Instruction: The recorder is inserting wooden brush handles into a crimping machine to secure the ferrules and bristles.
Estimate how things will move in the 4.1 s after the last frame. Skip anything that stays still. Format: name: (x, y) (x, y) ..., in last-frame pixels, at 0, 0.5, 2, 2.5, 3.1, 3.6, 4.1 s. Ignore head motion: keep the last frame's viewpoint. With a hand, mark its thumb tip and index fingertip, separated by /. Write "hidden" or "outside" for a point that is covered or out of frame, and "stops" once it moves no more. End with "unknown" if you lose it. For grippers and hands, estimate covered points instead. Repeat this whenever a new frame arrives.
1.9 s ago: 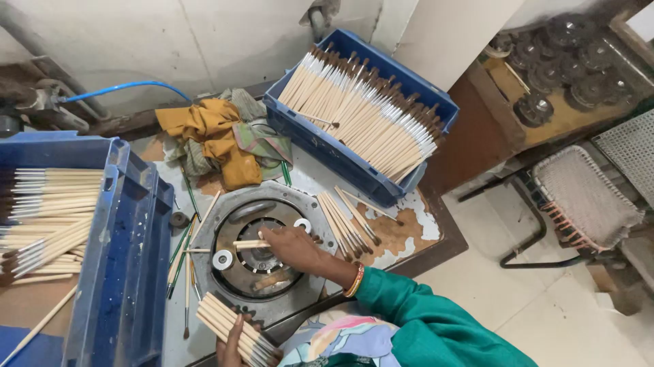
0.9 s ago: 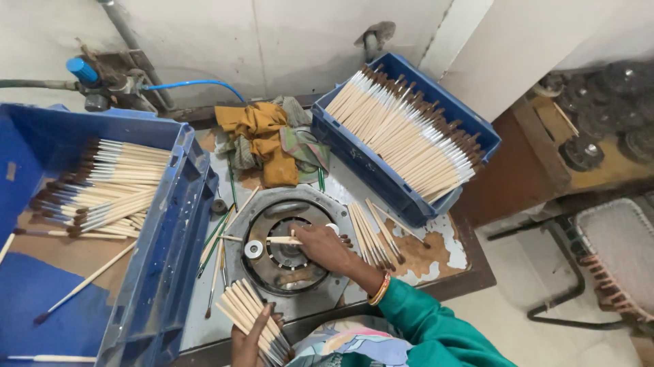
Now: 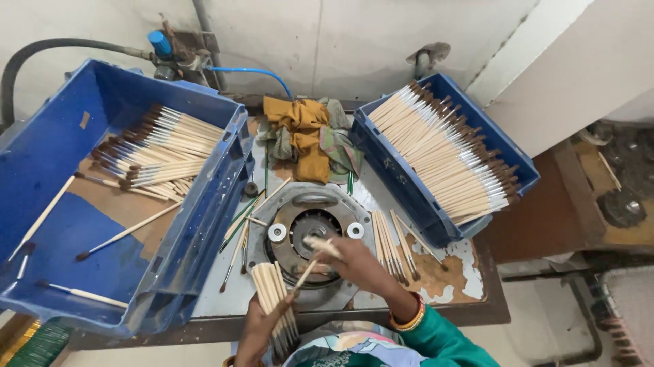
bundle of wooden paintbrushes: (275, 304) (273, 299) (281, 291) (282, 289) (280, 292) (288, 289) (282, 289)
small bunch of wooden paintbrushes: (329, 250) (319, 229) hidden hidden (329, 214) (337, 210) (327, 215)
left hand: (289, 298)/(286, 292) (281, 289)/(277, 284) (290, 286)/(290, 278) (298, 289)/(298, 277) (287, 284)/(285, 274) (302, 292)/(297, 278) (291, 280)/(289, 273)
right hand: (317, 257)/(319, 249) (321, 237)/(321, 221) unknown

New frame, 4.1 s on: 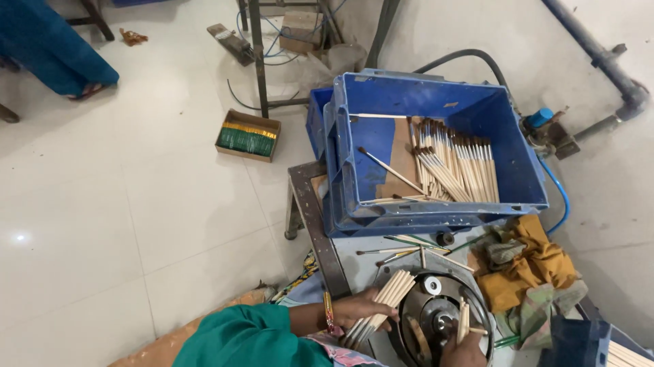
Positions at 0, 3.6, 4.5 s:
bundle of wooden paintbrushes: (380, 306) (353, 292) (378, 306)
small bunch of wooden paintbrushes: (463, 324) (434, 318) (465, 337)
left hand: (396, 313)/(395, 306) (355, 303)/(358, 294) (391, 319)/(396, 302)
right hand: (450, 327)/(461, 326) (437, 323)/(448, 312) (453, 339)/(463, 337)

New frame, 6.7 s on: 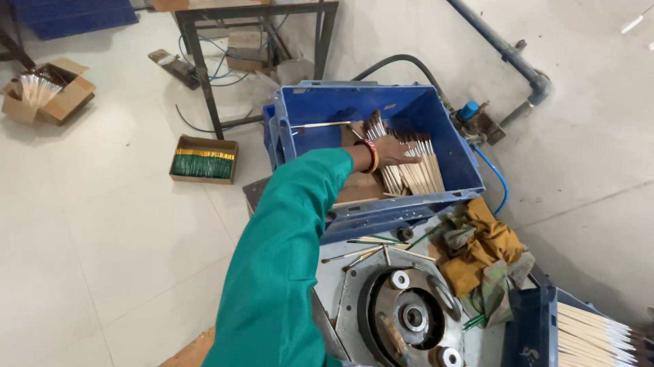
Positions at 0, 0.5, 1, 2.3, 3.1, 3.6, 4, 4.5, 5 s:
thick bundle of wooden paintbrushes: (393, 161) (400, 160) (381, 160) (364, 165) (364, 329) (352, 315) (352, 290) (348, 296) (354, 305)
small bunch of wooden paintbrushes: hidden hidden hidden hidden hidden hidden (480, 331) (437, 306) (470, 314)
left hand: (404, 160)/(419, 160) (409, 170)/(415, 168) (389, 175)/(402, 173) (371, 173)/(370, 160) (385, 318)/(391, 310) (366, 319)/(373, 300) (371, 279)/(369, 275) (362, 290)/(363, 289) (370, 306)/(371, 294)

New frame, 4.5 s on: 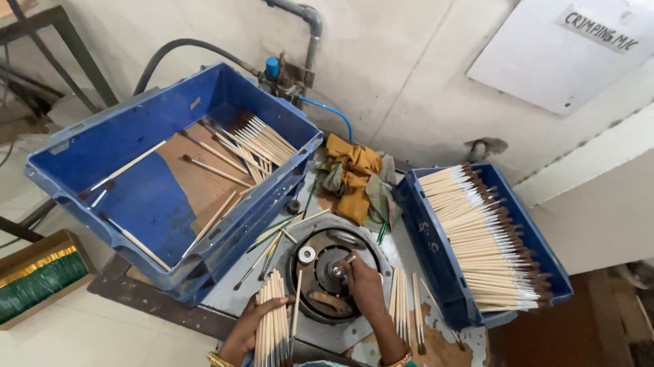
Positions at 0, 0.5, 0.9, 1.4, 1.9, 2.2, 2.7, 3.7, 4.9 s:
thick bundle of wooden paintbrushes: (273, 319) (283, 321) (285, 328) (273, 313) (276, 310) (281, 316) (282, 300) (290, 306) (285, 309)
small bunch of wooden paintbrushes: (347, 263) (371, 251) (304, 295) (393, 261) (347, 259) (344, 259) (353, 249) (330, 289) (347, 281)
left hand: (283, 299)/(287, 294) (300, 306)/(296, 293) (302, 312)/(303, 298) (283, 288)/(280, 280) (286, 301)/(274, 291) (296, 308)/(284, 291) (298, 297)/(292, 287) (303, 315)/(301, 288) (301, 318)/(295, 293)
right hand: (342, 262)/(348, 261) (349, 264)/(347, 262) (303, 304)/(314, 292) (382, 263)/(381, 262) (344, 263)/(348, 259) (344, 267)/(344, 262) (355, 265)/(353, 260) (329, 294)/(333, 290) (338, 289)/(337, 281)

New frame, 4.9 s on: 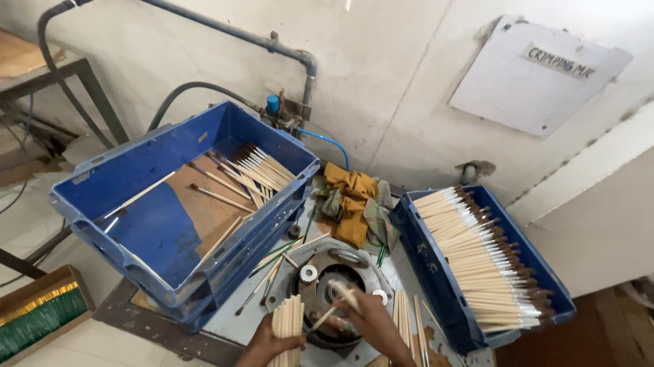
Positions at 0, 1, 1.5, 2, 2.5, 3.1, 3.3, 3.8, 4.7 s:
thick bundle of wooden paintbrushes: (287, 330) (291, 325) (281, 318) (275, 328) (291, 332) (274, 328) (277, 329) (289, 330) (297, 347)
small bunch of wooden paintbrushes: (347, 298) (316, 317) (372, 285) (344, 280) (333, 299) (341, 283) (339, 283) (338, 306) (344, 338)
left hand: (304, 338)/(297, 314) (304, 336)/(296, 308) (298, 317)/(289, 303) (285, 320)/(279, 317) (304, 338)/(293, 308) (285, 315)/(281, 315) (289, 323)/(281, 317) (302, 343)/(297, 318) (315, 348)/(314, 323)
right hand: (338, 306)/(338, 298) (323, 310)/(327, 305) (353, 296)/(353, 288) (347, 289)/(351, 274) (332, 304)/(334, 291) (347, 292)/(349, 280) (342, 291)/(347, 279) (334, 317)/(335, 305) (322, 350)/(327, 338)

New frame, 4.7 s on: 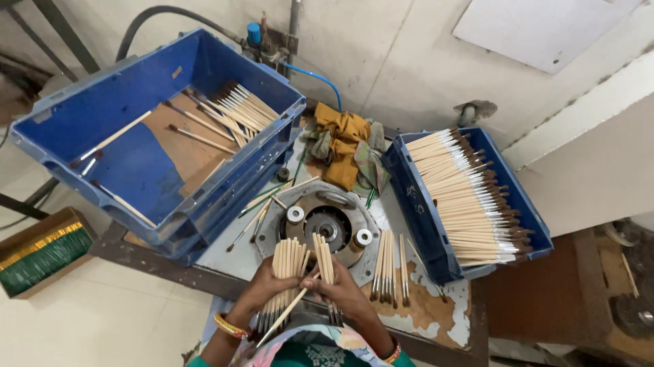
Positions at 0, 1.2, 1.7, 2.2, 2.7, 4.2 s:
thick bundle of wooden paintbrushes: (283, 280) (290, 303) (277, 297) (267, 288) (269, 283) (275, 274)
small bunch of wooden paintbrushes: (327, 273) (375, 271) (396, 251) (337, 223) (331, 228) (306, 260)
single wooden paintbrush: (284, 314) (336, 283) (364, 240) (325, 230) (334, 225) hidden
left hand: (300, 281)/(300, 260) (313, 308)/(307, 286) (297, 291)/(292, 274) (283, 280)/(278, 269) (284, 276)/(282, 264) (293, 275)/(288, 246)
right hand: (305, 283)/(311, 273) (356, 262)/(359, 257) (380, 234)/(381, 235) (331, 224)/(339, 215) (333, 234)/(335, 221) (310, 259)/(311, 248)

